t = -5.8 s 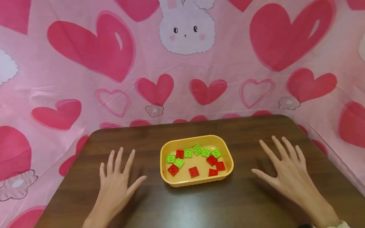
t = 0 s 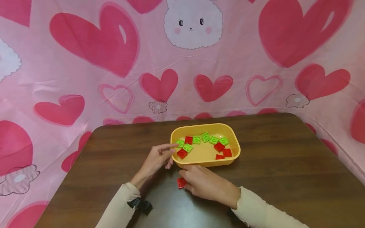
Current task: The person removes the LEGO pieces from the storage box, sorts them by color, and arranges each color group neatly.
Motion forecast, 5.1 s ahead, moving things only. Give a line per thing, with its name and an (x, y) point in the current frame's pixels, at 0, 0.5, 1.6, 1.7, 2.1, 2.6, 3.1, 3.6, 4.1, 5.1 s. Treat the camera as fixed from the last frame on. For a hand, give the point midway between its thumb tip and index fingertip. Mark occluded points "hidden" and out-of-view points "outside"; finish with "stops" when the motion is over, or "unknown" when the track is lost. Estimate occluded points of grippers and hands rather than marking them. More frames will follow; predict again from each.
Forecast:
red square LEGO piece: (220, 157) (220, 157) (220, 157) (220, 157) (217, 154) (214, 154) (211, 153) (208, 150) (205, 153) (194, 177)
right hand: (183, 186) (191, 156) (215, 154) (213, 153) (215, 156) (210, 156) (207, 155) (205, 152) (201, 156) (191, 180)

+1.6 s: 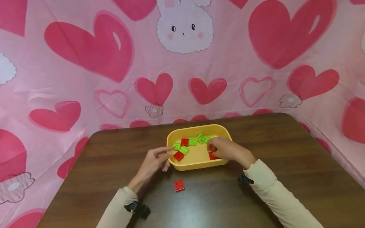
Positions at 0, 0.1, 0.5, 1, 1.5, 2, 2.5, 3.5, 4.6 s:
red square LEGO piece: (213, 156) (213, 156) (211, 155) (208, 155) (205, 154) (202, 151) (198, 154) (189, 178) (191, 184)
right hand: (211, 155) (209, 154) (211, 157) (206, 157) (203, 156) (201, 154) (197, 157) (187, 181) (192, 186)

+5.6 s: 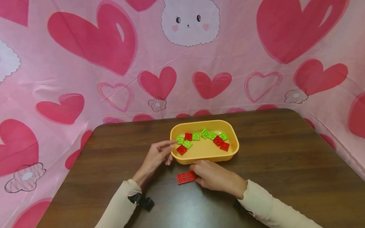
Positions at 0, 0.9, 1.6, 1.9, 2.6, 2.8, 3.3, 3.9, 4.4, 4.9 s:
red square LEGO piece: (218, 141) (218, 141) (218, 141) (218, 141) (213, 147) (212, 148) (213, 149) (213, 146) (214, 143) (211, 142)
right hand: (194, 181) (192, 179) (199, 151) (209, 143) (216, 150) (215, 150) (212, 150) (209, 145) stops

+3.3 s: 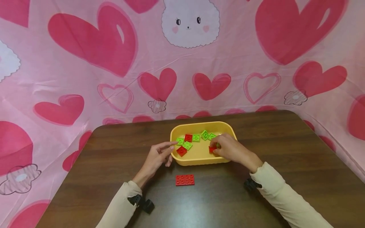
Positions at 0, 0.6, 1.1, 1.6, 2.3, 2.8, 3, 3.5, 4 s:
red square LEGO piece: (213, 149) (213, 147) (213, 144) (210, 143) (211, 142) (210, 152) (210, 156) (202, 169) (203, 178)
right hand: (212, 151) (209, 146) (211, 147) (210, 145) (211, 146) (210, 156) (211, 161) (202, 173) (205, 181)

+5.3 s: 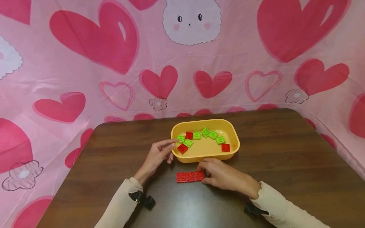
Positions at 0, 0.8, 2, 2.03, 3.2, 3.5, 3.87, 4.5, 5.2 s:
red square LEGO piece: (225, 148) (225, 148) (225, 148) (225, 148) (222, 147) (222, 147) (221, 146) (217, 142) (214, 141)
right hand: (200, 180) (200, 180) (215, 146) (215, 146) (222, 150) (221, 150) (222, 148) (216, 144) (212, 145)

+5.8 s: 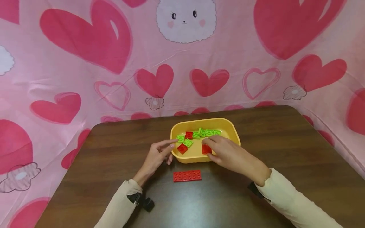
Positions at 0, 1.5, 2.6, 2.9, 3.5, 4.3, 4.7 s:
red square LEGO piece: (206, 149) (207, 166) (207, 173) (206, 173) stops
right hand: (205, 153) (207, 169) (208, 178) (207, 178) (205, 178) (204, 177) (204, 171)

